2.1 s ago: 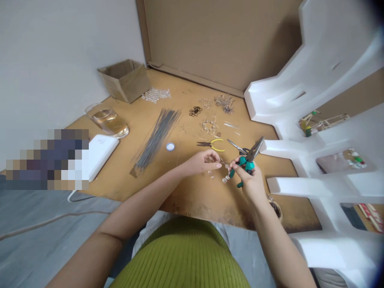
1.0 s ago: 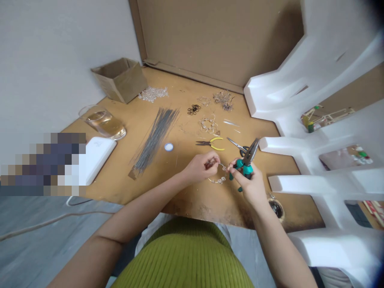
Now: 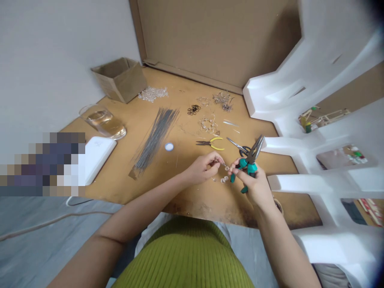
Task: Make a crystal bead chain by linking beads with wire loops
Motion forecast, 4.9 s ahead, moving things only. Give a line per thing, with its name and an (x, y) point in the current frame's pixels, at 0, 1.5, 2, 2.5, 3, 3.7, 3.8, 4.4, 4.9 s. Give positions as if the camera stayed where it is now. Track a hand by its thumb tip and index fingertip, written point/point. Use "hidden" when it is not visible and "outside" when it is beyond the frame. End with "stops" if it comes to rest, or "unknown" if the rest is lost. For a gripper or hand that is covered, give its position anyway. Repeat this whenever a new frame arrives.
green-handled pliers: (249, 162) (251, 178) (251, 177) (251, 178) (252, 180) (257, 166) (246, 166) (241, 167) (243, 169)
left hand: (220, 165)/(222, 165) (221, 170)/(221, 171) (220, 171)/(221, 172) (220, 171)/(221, 172) (221, 171)/(221, 173) (221, 162)/(217, 163) (221, 163)/(218, 164) (222, 165)/(219, 167) (221, 163)/(221, 165)
right hand: (233, 169)/(236, 166) (259, 180)/(261, 180) (258, 181)/(262, 179) (263, 181)/(265, 184) (262, 183)/(265, 184) (252, 174)/(251, 172) (238, 173)/(239, 171) (233, 172)/(234, 171) (233, 172)/(235, 170)

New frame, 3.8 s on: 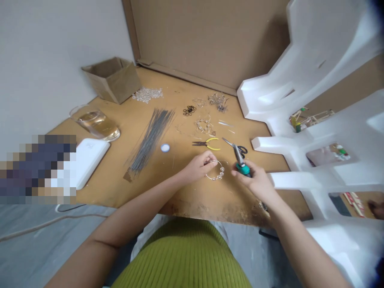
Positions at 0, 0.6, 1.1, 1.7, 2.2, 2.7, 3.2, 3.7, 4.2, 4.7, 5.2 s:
green-handled pliers: (241, 165) (239, 169) (242, 173) (235, 158) (230, 157) (227, 163) (232, 165) (226, 161) (224, 157) stops
crystal bead chain: (220, 174) (222, 176) (219, 175) (211, 162) (207, 169) (200, 169) stops
left hand: (218, 162)/(214, 163) (218, 164)/(216, 167) (217, 163)/(217, 165) (210, 148)/(209, 152) (208, 154)/(204, 157) (195, 156)/(195, 158) (191, 143)/(192, 146) (211, 126)/(211, 129) (228, 127)/(227, 129) stops
right hand: (234, 171)/(235, 169) (229, 171)/(230, 170) (229, 171)/(231, 169) (224, 161)/(223, 160) (221, 159)/(219, 162) (225, 166)/(225, 160) (232, 170)/(230, 161) (223, 167)/(223, 159) (218, 161)/(219, 153) (216, 161)/(220, 153) (219, 158)/(220, 153)

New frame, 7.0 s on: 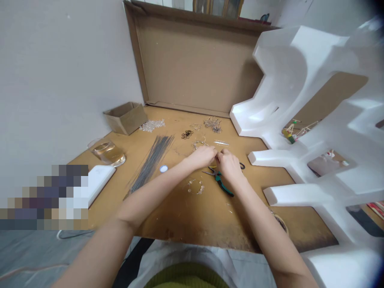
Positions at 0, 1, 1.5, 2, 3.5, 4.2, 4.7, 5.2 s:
green-handled pliers: (218, 178) (218, 178) (218, 178) (218, 178) (218, 175) (230, 167) (243, 167) (242, 160)
right hand: (218, 157)/(216, 159) (220, 158)/(221, 157) (221, 154)/(223, 154) (223, 156)/(222, 156) (224, 193)/(221, 172) (247, 184)/(228, 175) (248, 168)/(246, 157) (250, 160)/(244, 151)

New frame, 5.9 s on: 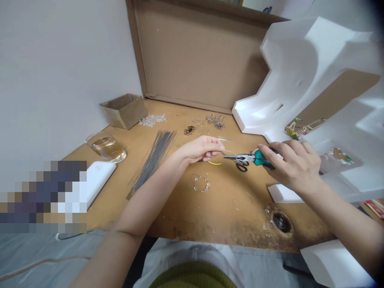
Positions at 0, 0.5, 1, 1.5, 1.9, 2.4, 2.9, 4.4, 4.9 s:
green-handled pliers: (256, 158) (256, 158) (256, 157) (263, 153) (263, 154) (263, 154) (251, 160) (264, 167) (251, 172)
thin wire pin: (227, 150) (227, 151) (227, 150) (231, 151) (226, 149) (224, 149) (225, 151) (234, 159) (227, 151)
left hand: (226, 150)/(220, 152) (225, 151)/(219, 152) (224, 150)/(219, 151) (231, 149)/(228, 150) (224, 148)/(219, 148) (222, 149)/(219, 151) (224, 150)/(220, 152) (233, 155)/(231, 160) (226, 148)/(221, 149)
right hand: (263, 157)/(257, 149) (264, 157)/(257, 149) (264, 157)/(255, 149) (270, 158)/(267, 152) (269, 158)/(266, 147) (270, 157)/(264, 145) (266, 159)/(250, 151) (268, 175)/(269, 174) (251, 179)/(252, 170)

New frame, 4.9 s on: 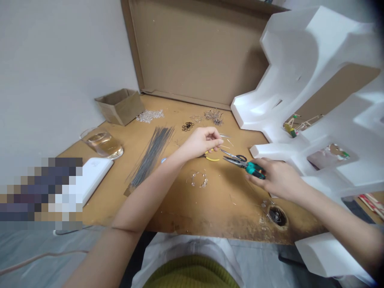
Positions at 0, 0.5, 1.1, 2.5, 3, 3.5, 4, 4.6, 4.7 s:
green-handled pliers: (249, 167) (226, 178) (237, 172) stops
crystal bead chain: (200, 180) (200, 180) (200, 180) (201, 181) (201, 182) (204, 181) (207, 183) (208, 176) (209, 175)
thin wire pin: (225, 146) (218, 155) (212, 164) hidden hidden hidden hidden hidden hidden
left hand: (223, 143)/(219, 144) (219, 157)/(215, 158) (212, 166)/(209, 168) (204, 170)/(204, 173) (205, 169)/(204, 173) (210, 172)/(210, 171) (212, 173)/(211, 173) (209, 162)/(205, 163) (209, 163)/(205, 164)
right hand: (248, 174)/(250, 165) (225, 183)/(227, 172) (211, 168)/(210, 166) (210, 173)/(208, 174) (209, 174)/(207, 176) (211, 170)/(212, 172) stops

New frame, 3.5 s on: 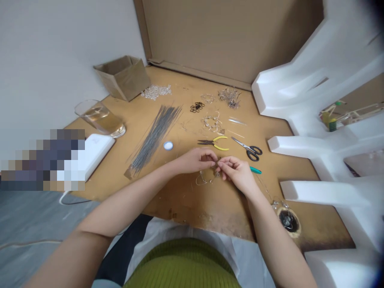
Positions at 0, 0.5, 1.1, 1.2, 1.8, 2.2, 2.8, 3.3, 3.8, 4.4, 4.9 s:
green-handled pliers: (253, 170) (253, 170) (253, 170) (253, 170) (253, 170) (253, 170) (234, 171) (241, 171) (244, 178) (244, 171) (243, 173)
crystal bead chain: (208, 175) (211, 178) (214, 170) (215, 169) (213, 169) (214, 169) (209, 169) (203, 171) stops
left hand: (216, 165)/(217, 163) (219, 166)/(217, 165) (216, 154)/(211, 154) (216, 154)/(211, 154) (216, 157)/(215, 159) (216, 159)/(214, 162) (213, 154)/(212, 157) (210, 152)/(210, 155) (211, 155)/(210, 156) (213, 156)/(210, 159) (213, 157)/(210, 160)
right hand: (217, 163)/(218, 165) (218, 162)/(219, 165) (216, 164)/(214, 164) (217, 163)/(216, 163) (218, 164)/(219, 163) (219, 164)/(220, 162) (236, 178)/(239, 161) (246, 183)/(244, 168) (255, 193)/(248, 180) (257, 186)/(249, 166) (257, 188)/(249, 170)

